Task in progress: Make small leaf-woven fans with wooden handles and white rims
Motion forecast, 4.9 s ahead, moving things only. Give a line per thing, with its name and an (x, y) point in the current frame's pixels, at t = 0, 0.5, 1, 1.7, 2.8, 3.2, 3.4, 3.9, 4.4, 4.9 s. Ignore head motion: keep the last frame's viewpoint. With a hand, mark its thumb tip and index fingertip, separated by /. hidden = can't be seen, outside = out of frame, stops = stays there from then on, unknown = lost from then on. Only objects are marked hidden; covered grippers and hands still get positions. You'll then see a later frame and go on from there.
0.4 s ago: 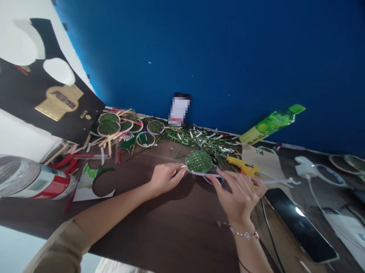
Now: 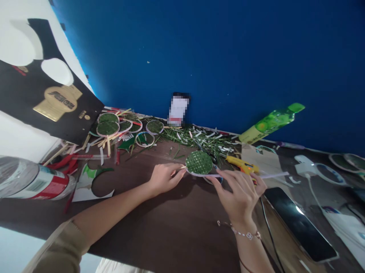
round green leaf-woven fan with wooden handle: (199, 163) (201, 166) (200, 163) (199, 163) (200, 165) (200, 165) (201, 167) (202, 168) stops
white pipe cleaner: (235, 177) (234, 177) (237, 183) (236, 183) (229, 190) (232, 186) (234, 184) (234, 182) stops
right hand: (211, 175)/(217, 172) (211, 178)/(217, 174) (210, 183)/(217, 176) (211, 179)/(216, 172) (206, 183)/(213, 164) (213, 183)/(216, 181) (213, 182)/(217, 182) (213, 181)/(214, 164) (214, 181)/(209, 170) (212, 181)/(210, 172)

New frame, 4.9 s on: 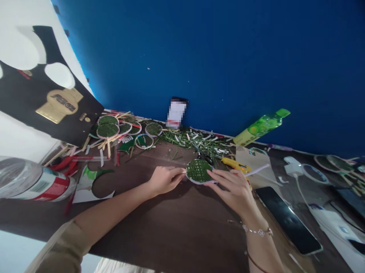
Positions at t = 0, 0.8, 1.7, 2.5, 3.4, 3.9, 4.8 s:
round green leaf-woven fan with wooden handle: (200, 171) (199, 171) (201, 176) (199, 174) (199, 172) (200, 172) (198, 163)
white pipe cleaner: (229, 180) (218, 179) (220, 171) (217, 170) (218, 172) (220, 172) (224, 177)
right hand: (209, 180)/(207, 172) (205, 181)/(205, 172) (209, 167)/(207, 171) (206, 168)/(208, 167) (207, 169)/(208, 169) (209, 169)/(211, 169) (214, 178)/(216, 171)

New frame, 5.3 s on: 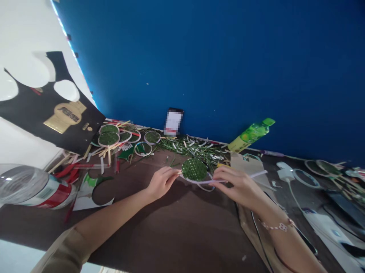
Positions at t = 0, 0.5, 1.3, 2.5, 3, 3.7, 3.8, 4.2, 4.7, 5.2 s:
round green leaf-woven fan with wooden handle: (194, 169) (195, 171) (195, 172) (194, 173) (192, 170) (190, 166) (189, 165) (188, 158) (196, 116) (194, 117)
white pipe cleaner: (225, 180) (226, 174) (214, 170) (213, 171) (218, 174) (217, 172) (218, 171) (210, 163) (196, 87) (203, 56)
left hand: (177, 175)/(181, 174) (178, 177)/(182, 175) (180, 180)/(182, 175) (179, 178)/(180, 178) (178, 176)/(179, 175) (176, 173)/(177, 173) (176, 173)/(177, 172) (174, 168)/(176, 168) (190, 129)/(195, 135) (186, 130)/(188, 136)
right hand: (213, 181)/(213, 181) (213, 178)/(213, 179) (210, 174)/(212, 176) (208, 177)/(211, 178) (212, 177)/(207, 172) (206, 180)/(204, 189) (201, 177)/(199, 185) (227, 169)/(218, 163) (213, 138)/(217, 121) (233, 117)/(225, 125)

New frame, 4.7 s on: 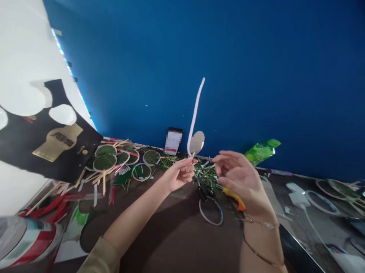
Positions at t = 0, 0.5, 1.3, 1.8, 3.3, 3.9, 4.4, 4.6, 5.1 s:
round green leaf-woven fan with wooden handle: (197, 143) (194, 143) (201, 153) (201, 155) (201, 155) (204, 151) (207, 146) stops
white pipe cleaner: (195, 114) (201, 85) (219, 89) (209, 85) (201, 91) (213, 92) (252, 98) (242, 102) (259, 94)
left hand: (192, 158)/(197, 164) (187, 158)/(189, 165) (189, 167)/(191, 173) (189, 170)/(191, 177) (189, 168)/(191, 177) (190, 169)/(195, 168) (186, 158)/(191, 150) (185, 158)/(191, 150) (183, 155)/(188, 149)
right hand: (218, 175)/(221, 154) (241, 157)/(231, 164) (211, 152)/(212, 149) (211, 152)/(211, 150) (210, 151)/(211, 148) (215, 148)/(215, 146) (216, 145)/(220, 147) stops

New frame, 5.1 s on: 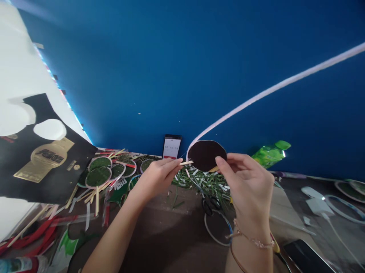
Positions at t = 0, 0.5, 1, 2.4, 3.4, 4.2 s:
round green leaf-woven fan with wooden handle: (208, 155) (210, 156) (219, 169) (221, 159) (208, 162) (201, 145)
white pipe cleaner: (262, 95) (271, 104) (272, 164) (274, 125) (266, 105) (269, 161)
left hand: (179, 168)/(186, 160) (179, 167)/(186, 158) (176, 169)/(186, 160) (174, 165)/(183, 154) (182, 172)/(183, 185) (175, 159)/(178, 158)
right hand: (217, 158)/(222, 159) (217, 161)/(220, 156) (208, 170)/(209, 163) (212, 166)/(214, 157) (203, 168)/(202, 164) (219, 161)/(223, 157)

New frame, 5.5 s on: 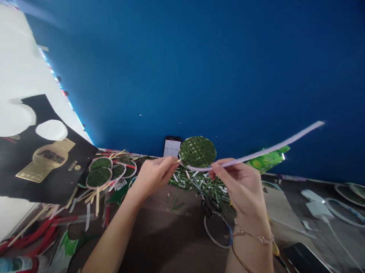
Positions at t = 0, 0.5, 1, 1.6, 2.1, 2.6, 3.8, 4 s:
round green leaf-woven fan with wooden handle: (197, 152) (197, 154) (198, 156) (198, 156) (200, 155) (200, 154) (184, 157) (185, 171)
white pipe cleaner: (254, 155) (251, 154) (246, 153) (245, 152) (245, 152) (244, 152) (200, 120) (189, 137)
left hand: (176, 165)/(176, 163) (175, 165)/(175, 165) (176, 167)/(176, 166) (177, 167)/(177, 166) (177, 167)/(177, 165) (178, 166)/(181, 162) (176, 176)/(178, 185) (177, 188)/(177, 196)
right hand: (213, 164)/(212, 167) (210, 165)/(210, 169) (209, 166)/(210, 170) (208, 164)/(211, 171) (208, 164)/(210, 172) (209, 162)/(211, 170) (249, 200)/(248, 202) (260, 218)/(261, 222)

